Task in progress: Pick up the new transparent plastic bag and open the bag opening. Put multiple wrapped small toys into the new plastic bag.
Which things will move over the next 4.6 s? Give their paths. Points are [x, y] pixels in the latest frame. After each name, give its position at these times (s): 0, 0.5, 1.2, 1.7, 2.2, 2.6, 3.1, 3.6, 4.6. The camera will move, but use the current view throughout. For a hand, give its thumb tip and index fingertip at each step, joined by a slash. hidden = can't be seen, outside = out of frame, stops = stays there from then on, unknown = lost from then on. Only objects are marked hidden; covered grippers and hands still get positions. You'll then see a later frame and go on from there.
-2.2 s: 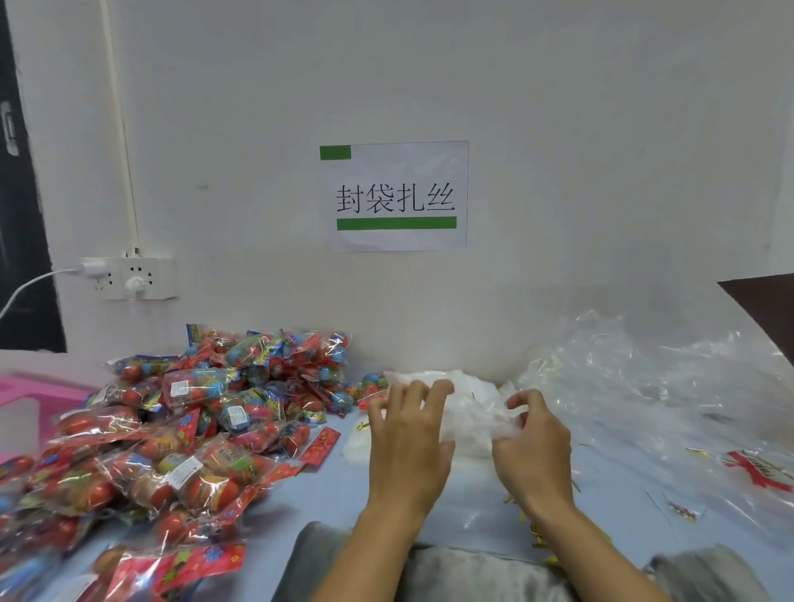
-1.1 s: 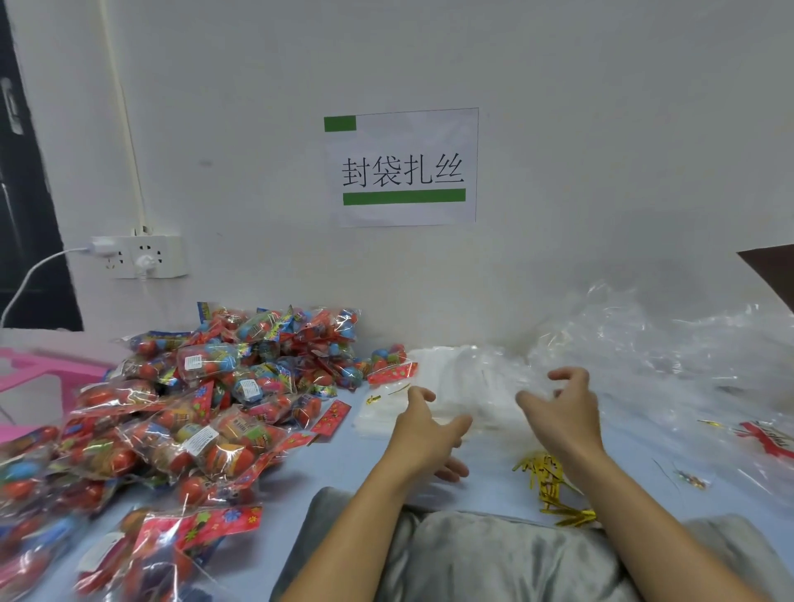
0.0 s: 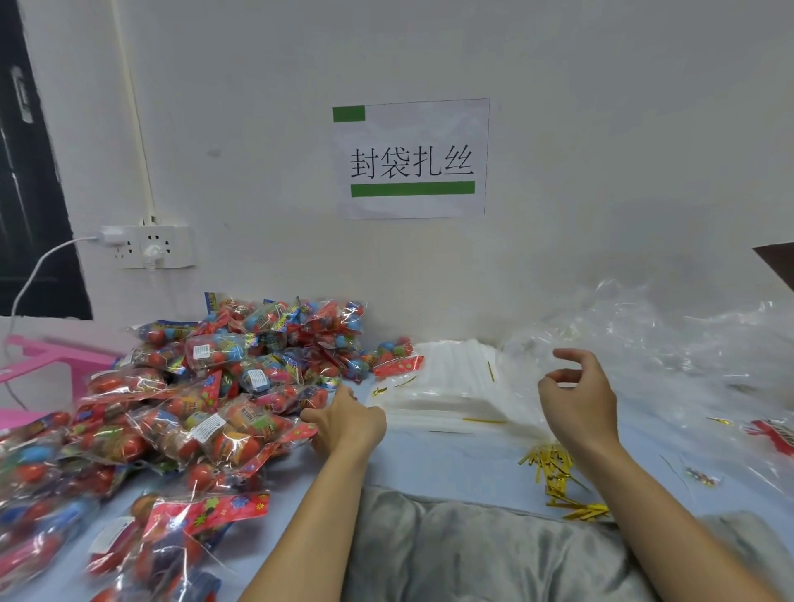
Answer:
transparent plastic bag: [536, 372] [560, 370] stops
packet of red and blue toy balls: [313, 401] [328, 391] [434, 373] [515, 386] [514, 388] [510, 388] [505, 391] [497, 393] [488, 392]
packet of red and orange toy balls: [228, 441] [228, 441] [228, 441] [228, 441] [228, 441] [293, 427] [374, 354] [410, 355] [464, 376]
left hand: [363, 416]/[354, 393] [362, 403]/[349, 404] [438, 368]/[448, 364] [471, 409]/[493, 394] [314, 390]/[344, 403] [350, 387]/[388, 385] [411, 382]/[407, 411] [429, 389]/[411, 405] [424, 355]/[417, 367]
right hand: [548, 380]/[552, 351] [525, 388]/[520, 360] [478, 358]/[447, 380] [513, 371]/[531, 367] [512, 377]/[524, 369] [508, 376]/[524, 366] [500, 373]/[503, 373] [505, 377]/[497, 369] [489, 392]/[477, 375]

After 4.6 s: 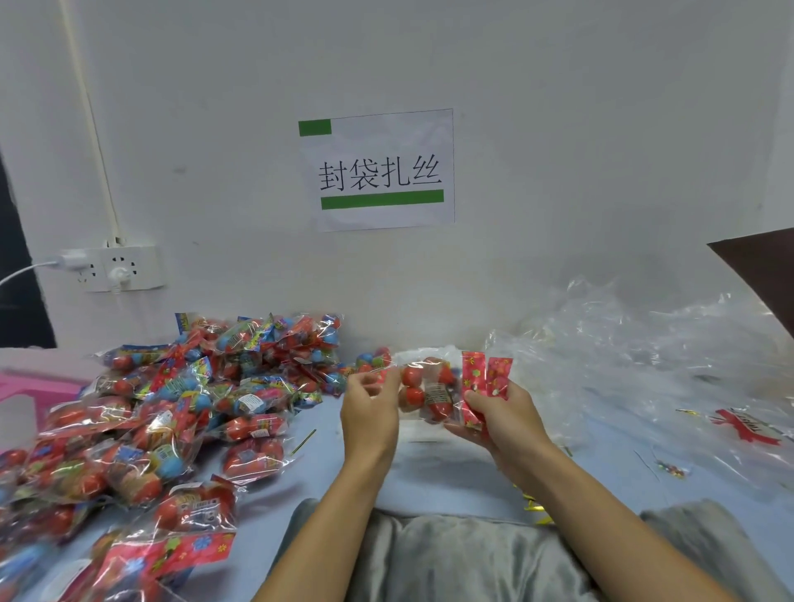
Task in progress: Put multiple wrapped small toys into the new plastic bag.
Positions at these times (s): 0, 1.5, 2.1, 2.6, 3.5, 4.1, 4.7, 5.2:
transparent plastic bag: [528, 379] [528, 379] [528, 379] [528, 379] [528, 379] [472, 369] [422, 390] [407, 384]
packet of red and blue toy balls: [457, 400] [446, 409] [432, 405] [436, 408] [471, 390] [448, 425] [455, 443] [491, 420]
packet of red and orange toy balls: [434, 385] [443, 396] [429, 390] [435, 398] [464, 383] [443, 418] [450, 432] [482, 410]
left hand: [397, 365]/[391, 378] [424, 360]/[437, 375] [400, 354]/[407, 382] [408, 364]/[422, 382] [375, 367]/[402, 387] [414, 362]/[404, 359] [378, 395]/[379, 388] [405, 383]/[401, 373]
right hand: [464, 399]/[450, 382] [436, 374]/[441, 381] [419, 372]/[420, 390] [417, 381]/[432, 390] [454, 393]/[474, 396] [435, 440]/[443, 415] [448, 451]/[450, 431] [469, 393]/[466, 407]

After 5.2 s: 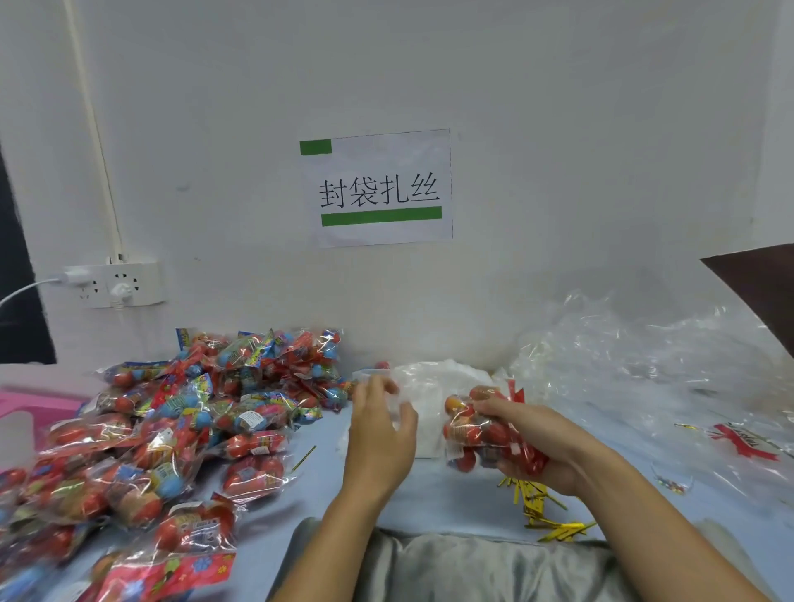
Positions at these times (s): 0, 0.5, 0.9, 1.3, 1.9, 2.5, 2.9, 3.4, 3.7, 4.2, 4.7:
transparent plastic bag: [407, 403] [419, 386] [454, 386] [467, 386] [422, 370] [415, 381] [430, 392] [446, 398] [479, 407] [492, 416] [485, 419]
packet of red and blue toy balls: [490, 437] [491, 418] [494, 406] [498, 399] [474, 403] [455, 403] [467, 390] [458, 396] [499, 390] [500, 394] [473, 399]
packet of red and orange toy balls: [481, 428] [484, 412] [487, 396] [491, 389] [474, 395] [449, 393] [461, 382] [454, 388] [494, 384] [497, 388] [463, 390]
left hand: [404, 400]/[401, 390] [450, 408]/[424, 361] [452, 407]/[461, 382] [443, 384]/[427, 358] [453, 390]/[466, 377] [417, 359]/[392, 375] [445, 375]/[440, 393] [443, 389]/[430, 387] [469, 414]/[450, 396] [469, 409]/[469, 401] [419, 371]/[423, 390]
right hand: [469, 410]/[465, 423] [475, 395]/[472, 405] [480, 378]/[472, 385] [486, 372]/[484, 370] [438, 409]/[454, 420] [427, 400]/[433, 391] [441, 395]/[460, 392] [431, 414]/[450, 407] [470, 387]/[488, 401] [469, 391]/[478, 406] [473, 375]/[466, 392]

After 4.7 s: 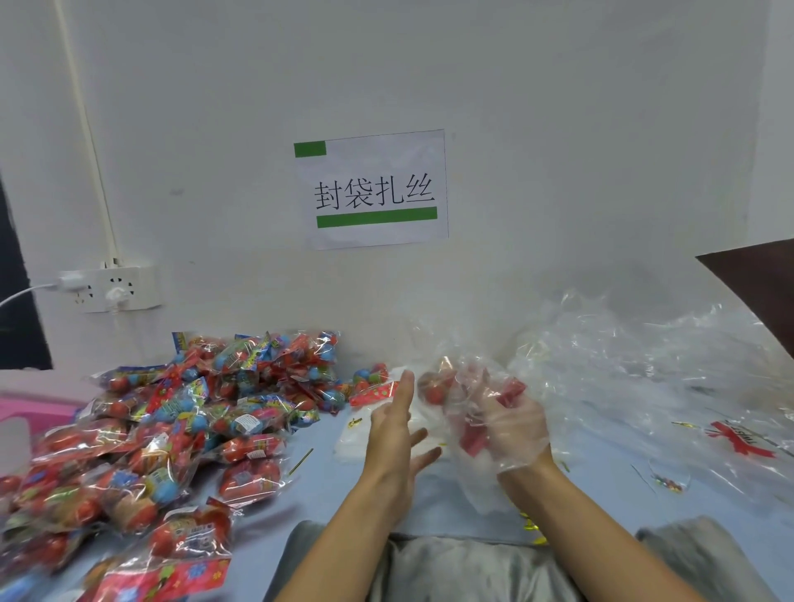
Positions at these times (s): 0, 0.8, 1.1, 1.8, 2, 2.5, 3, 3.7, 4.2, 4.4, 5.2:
transparent plastic bag: [481, 420] [485, 414] [489, 427] [480, 427] [484, 426] [488, 433] [483, 444] [484, 421] [483, 422] [475, 424] [500, 444]
packet of red and blue toy balls: [469, 400] [480, 393] [481, 403] [470, 427] [467, 426] [466, 442] [462, 450] [462, 409] [461, 416] [449, 426] [476, 432]
packet of red and orange toy balls: [459, 391] [471, 385] [471, 395] [461, 418] [461, 417] [461, 434] [457, 441] [457, 396] [455, 401] [443, 416] [470, 426]
left hand: [414, 372]/[419, 391] [466, 416]/[468, 441] [432, 385]/[407, 384] [390, 364]/[385, 368] [436, 388]/[420, 364] [446, 398]/[437, 370] [453, 401]/[444, 396] [407, 370]/[394, 382] [460, 388]/[392, 358] [425, 366]/[388, 319] [431, 387]/[445, 372]
right hand: [469, 376]/[462, 393] [486, 378]/[485, 416] [465, 377]/[468, 398] [467, 386]/[464, 418] [462, 390]/[445, 407] [459, 385]/[428, 414] [431, 411]/[427, 438] [459, 370]/[436, 379] [464, 369]/[435, 373] [443, 378]/[424, 399] [473, 395]/[488, 408]

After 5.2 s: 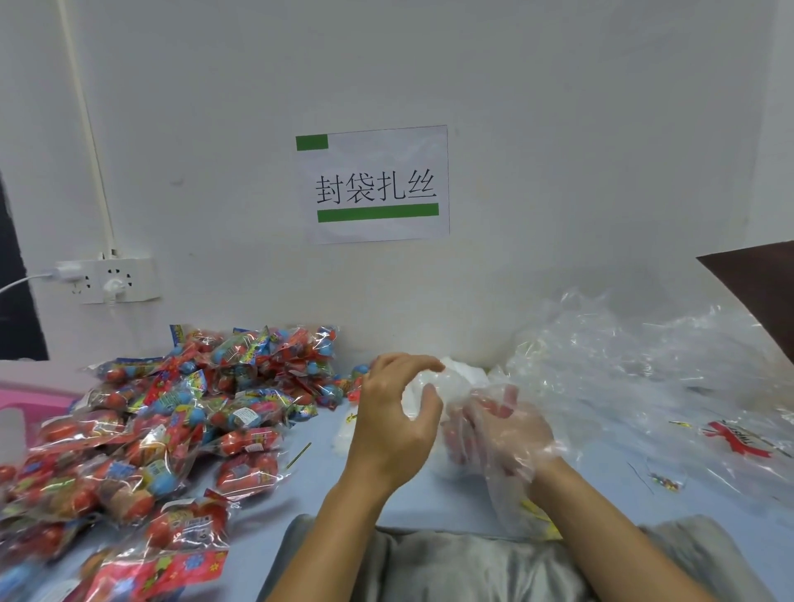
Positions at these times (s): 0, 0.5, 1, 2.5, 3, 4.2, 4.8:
transparent plastic bag: [499, 441] [507, 434] [498, 426] [482, 409] [484, 407] [496, 442] [501, 444]
packet of red and blue toy balls: [475, 428] [486, 415] [479, 420] [440, 399] [456, 397] [459, 448] [471, 443]
packet of red and orange toy balls: [469, 422] [483, 407] [470, 411] [450, 387] [466, 384] [451, 438] [464, 435]
left hand: [431, 383]/[446, 367] [456, 400]/[456, 404] [382, 379]/[370, 364] [423, 420]/[437, 413] [390, 400]/[402, 386] [424, 387]/[440, 385] [463, 397]/[453, 357]
right hand: [472, 391]/[487, 405] [465, 380]/[480, 409] [478, 389]/[469, 407] [459, 368]/[425, 372] [473, 359]/[444, 355] [438, 420]/[439, 433] [448, 401]/[460, 435]

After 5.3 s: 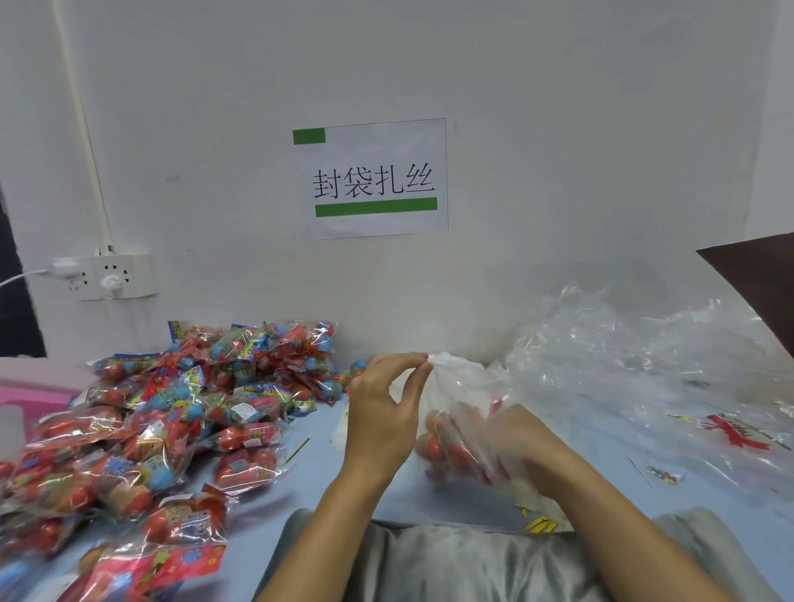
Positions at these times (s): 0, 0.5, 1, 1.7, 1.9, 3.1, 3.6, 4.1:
transparent plastic bag: [474, 432] [452, 413] [430, 410] [417, 420] [417, 420] [498, 425] stops
packet of red and blue toy balls: [459, 444] [450, 425] [430, 435] [414, 438] [414, 439] [505, 441] stops
packet of red and orange toy balls: [450, 438] [445, 418] [424, 426] [404, 429] [404, 430] hidden [478, 430] [478, 430]
left hand: [425, 364]/[432, 360] [410, 362]/[417, 362] [375, 357]/[385, 364] [361, 353]/[370, 359] [361, 354]/[369, 359] [335, 388]/[340, 394] [269, 429]/[300, 428] [275, 436]/[292, 430]
right hand: [451, 409]/[466, 439] [447, 391]/[482, 423] [489, 333]/[474, 355] [513, 394]/[508, 405] [514, 397]/[510, 399] [414, 407]/[391, 396] [404, 467]/[386, 458] [403, 469]/[385, 454]

